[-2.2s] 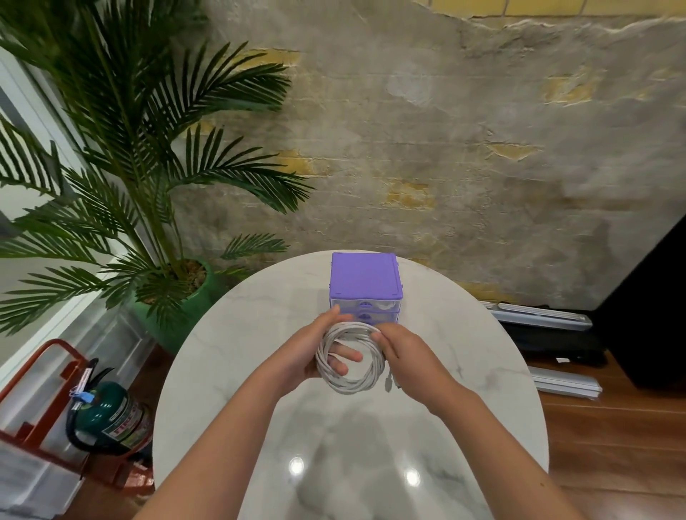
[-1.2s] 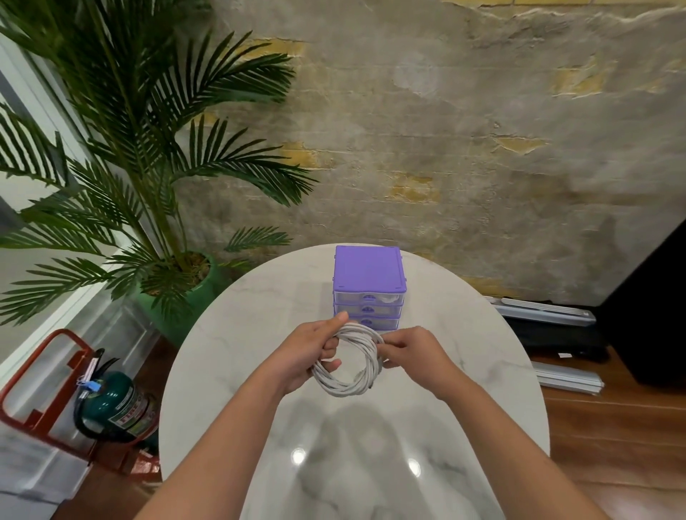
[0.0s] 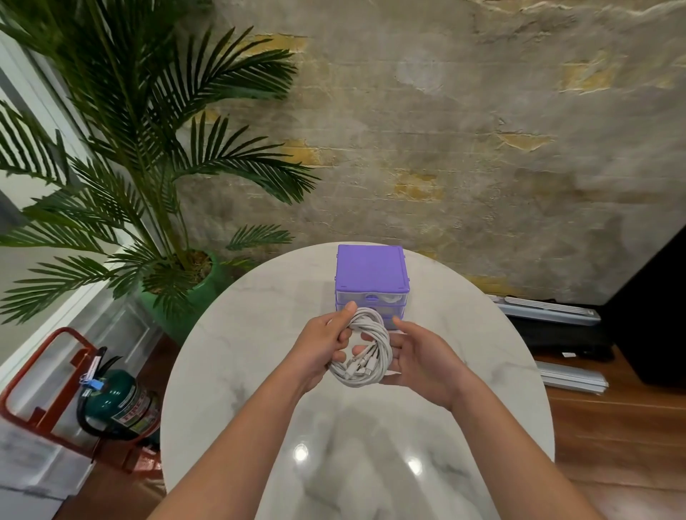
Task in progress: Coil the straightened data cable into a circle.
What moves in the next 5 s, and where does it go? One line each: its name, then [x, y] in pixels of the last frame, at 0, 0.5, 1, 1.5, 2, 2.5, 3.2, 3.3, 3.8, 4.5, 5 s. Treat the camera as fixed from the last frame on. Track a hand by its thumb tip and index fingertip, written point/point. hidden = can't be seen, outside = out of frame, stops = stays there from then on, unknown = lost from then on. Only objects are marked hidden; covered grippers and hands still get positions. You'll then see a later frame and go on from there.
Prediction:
white coiled data cable: [361, 347] [367, 350] [362, 346] [350, 333] [363, 340] [362, 348] [357, 348] [358, 346] [359, 350] [364, 358] [355, 374]
left hand: [356, 303]/[355, 327] [370, 305]/[374, 321] [361, 304]/[367, 319] [341, 294]/[345, 303] [344, 301]/[366, 312] [352, 315]/[363, 343] [344, 315]/[355, 342] [345, 310]/[356, 340] [351, 310]/[357, 340] [361, 317]/[366, 347] [350, 331]/[352, 362]
right hand: [385, 325]/[361, 334] [366, 358]/[364, 354] [363, 356]/[374, 357] [361, 347]/[373, 359] [385, 335]/[394, 344] [380, 334]/[384, 317] [379, 336]/[391, 344] [379, 336]/[389, 343] [386, 336]/[390, 342] [376, 353]/[397, 349] [366, 362]/[366, 363]

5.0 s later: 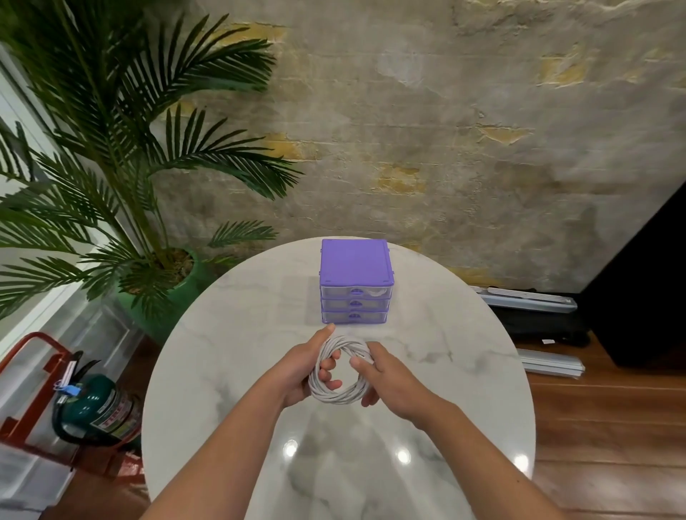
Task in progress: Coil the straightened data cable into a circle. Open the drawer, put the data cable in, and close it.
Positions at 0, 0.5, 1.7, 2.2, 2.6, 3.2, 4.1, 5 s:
white coiled data cable: [341, 369] [354, 381] [354, 411] stops
clear plastic drawer with purple handle: [355, 316] [355, 316] [355, 316] [355, 316] [355, 316] [348, 304] [354, 325] [358, 347]
left hand: [335, 325]/[338, 357] [345, 391]/[344, 363] [358, 430]/[334, 398] [349, 396]/[331, 387] [337, 301]/[325, 310] [337, 283]/[336, 290] [337, 281]/[327, 287] [319, 319]/[309, 322]
right hand: [352, 356]/[352, 357] [368, 368]/[368, 377] [379, 416]/[383, 428] [382, 384]/[381, 394] [364, 336]/[364, 339] [354, 318]/[354, 324] [372, 337]/[386, 338] [378, 385]/[387, 379]

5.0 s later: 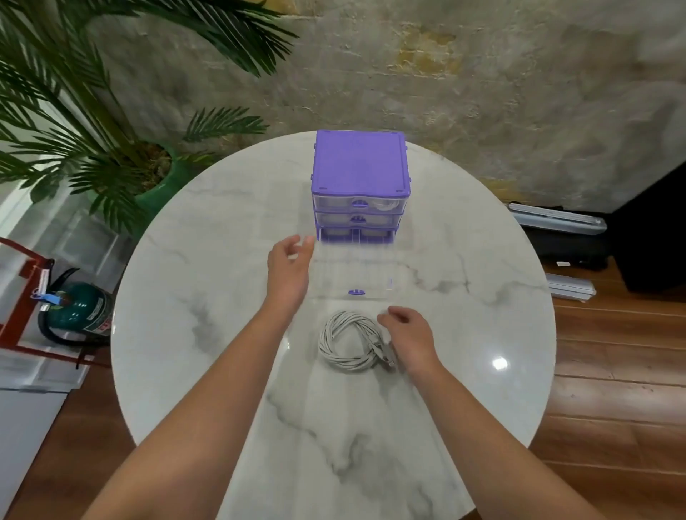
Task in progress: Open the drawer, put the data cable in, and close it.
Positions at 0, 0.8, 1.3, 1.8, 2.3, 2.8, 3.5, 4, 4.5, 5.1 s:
white coiled data cable: [352, 341] [354, 322] [357, 253] [356, 250] [356, 229] [356, 229] [356, 229] [356, 229] hidden hidden
clear plastic drawer with purple handle: [357, 272] [357, 272] [357, 272] [357, 272] [357, 272] [355, 258] [357, 245] [358, 237] stops
left hand: [310, 238]/[299, 240] [334, 334]/[329, 310] [350, 269]/[333, 242] [330, 274]/[327, 243] [322, 200]/[306, 203] [338, 189]/[329, 205] [346, 225]/[312, 208] [339, 240]/[315, 216] [337, 230]/[314, 216] [333, 242]/[313, 220]
right hand: [379, 316]/[389, 308] [369, 320]/[383, 308] [369, 254]/[382, 251] [372, 261]/[385, 259] [368, 298]/[371, 280] [378, 276]/[386, 266] [380, 253]/[402, 228] [380, 242]/[394, 225] [381, 232]/[395, 229] [390, 239]/[400, 226]

